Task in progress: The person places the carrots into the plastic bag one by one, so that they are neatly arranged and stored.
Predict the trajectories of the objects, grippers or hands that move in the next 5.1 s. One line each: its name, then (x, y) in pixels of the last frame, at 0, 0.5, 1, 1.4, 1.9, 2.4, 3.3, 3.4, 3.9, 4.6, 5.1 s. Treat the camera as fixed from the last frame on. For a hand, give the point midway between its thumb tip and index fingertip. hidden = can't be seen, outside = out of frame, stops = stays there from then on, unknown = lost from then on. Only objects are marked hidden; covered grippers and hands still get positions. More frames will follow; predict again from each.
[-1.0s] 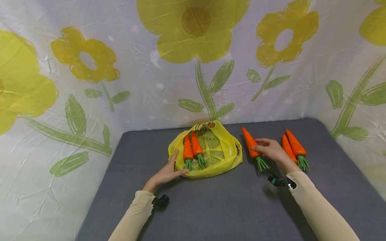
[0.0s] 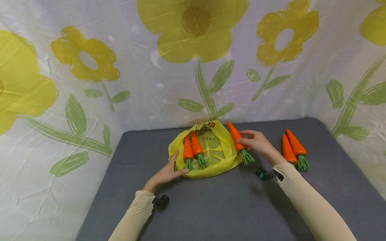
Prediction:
orange toy carrot with green top: (237, 139) (229, 138) (223, 140) (218, 142) (214, 143) (211, 142) (207, 142) stops
right hand: (234, 136) (226, 136) (220, 138) (215, 140) (211, 141) (208, 139) (204, 138) (203, 138) (203, 139) stops

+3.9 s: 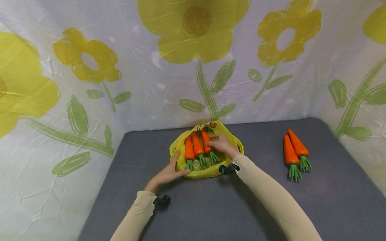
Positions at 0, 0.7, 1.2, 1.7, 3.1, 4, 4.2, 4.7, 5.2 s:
right hand: (204, 140) (204, 141) (204, 142) (205, 141) (208, 136) (226, 130) (231, 131) (249, 135) (272, 138)

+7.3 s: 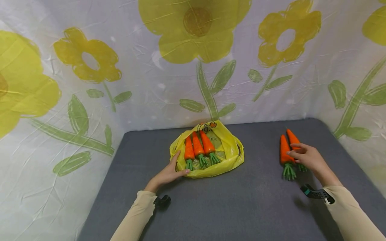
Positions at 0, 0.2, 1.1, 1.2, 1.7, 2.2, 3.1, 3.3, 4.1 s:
orange toy carrot with green top: (285, 152) (280, 151) (272, 151) (272, 150) (275, 149) (274, 149) (274, 148) (272, 146) (263, 143)
right hand: (284, 148) (281, 149) (272, 150) (271, 150) (270, 150) (269, 150) (270, 147) (269, 145) (260, 142)

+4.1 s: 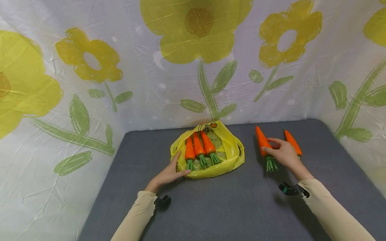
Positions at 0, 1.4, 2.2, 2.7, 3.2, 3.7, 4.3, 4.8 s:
orange toy carrot with green top: (264, 143) (237, 144) (226, 143) (220, 141) (217, 140) (216, 140) stops
right hand: (260, 142) (234, 144) (223, 142) (217, 140) (214, 137) (213, 138) (211, 141) (210, 143)

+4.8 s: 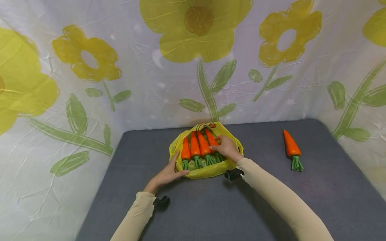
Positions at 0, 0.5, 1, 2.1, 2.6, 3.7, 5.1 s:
right hand: (209, 143) (208, 143) (209, 143) (213, 140) (226, 137) (269, 134) (288, 143)

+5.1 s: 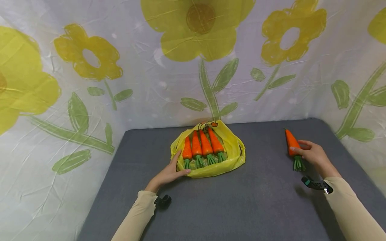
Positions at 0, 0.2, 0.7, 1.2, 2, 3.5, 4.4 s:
orange toy carrot with green top: (293, 144) (293, 144) (293, 144) (291, 142) (269, 145) (234, 143) (222, 140)
right hand: (290, 143) (291, 144) (290, 145) (290, 144) (268, 145) (231, 143) (219, 137)

